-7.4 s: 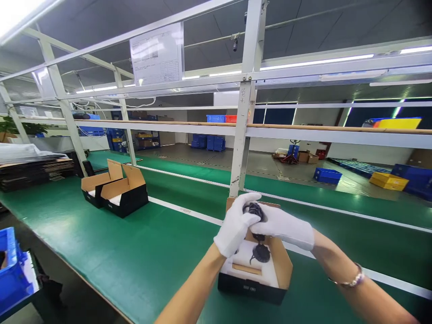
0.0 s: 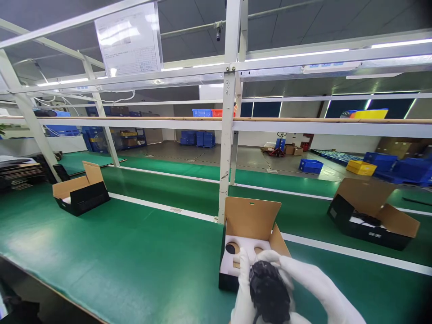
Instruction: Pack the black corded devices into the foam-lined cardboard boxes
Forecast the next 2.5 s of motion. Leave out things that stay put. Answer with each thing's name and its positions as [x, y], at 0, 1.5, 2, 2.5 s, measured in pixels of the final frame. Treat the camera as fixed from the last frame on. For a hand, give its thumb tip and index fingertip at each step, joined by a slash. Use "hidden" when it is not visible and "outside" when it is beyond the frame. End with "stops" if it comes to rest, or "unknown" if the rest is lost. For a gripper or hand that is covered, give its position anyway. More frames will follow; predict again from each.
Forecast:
black corded device: [269, 292] [294, 261] [274, 226] [256, 246]
right hand: [287, 309]/[281, 260] [321, 274]/[280, 230] [270, 234]/[273, 215] [263, 253]/[261, 244]

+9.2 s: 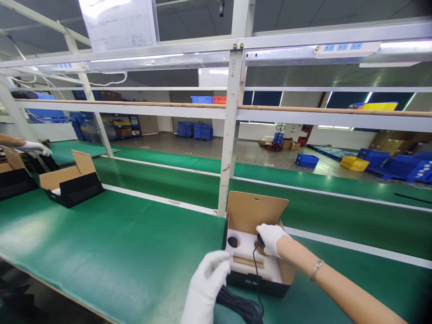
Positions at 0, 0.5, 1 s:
left hand: [226, 261]/[224, 255] [254, 215]/[257, 197] [267, 233]/[260, 207]
right hand: [270, 247]/[262, 237] [266, 224]/[255, 210] [256, 215]/[248, 214]

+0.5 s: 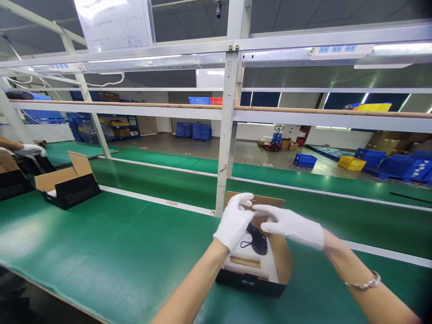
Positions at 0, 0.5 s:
left hand: [249, 215]/[252, 197] [262, 234]/[256, 207]
right hand: [261, 225]/[252, 210] [252, 215]/[245, 215]

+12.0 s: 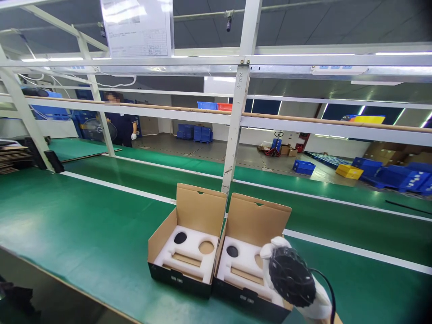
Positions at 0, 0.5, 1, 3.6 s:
black corded device: [292, 276] [268, 226] [257, 256] [329, 205]
right hand: [293, 290]/[265, 238] [268, 234]/[263, 220] [262, 268]/[263, 259] outside

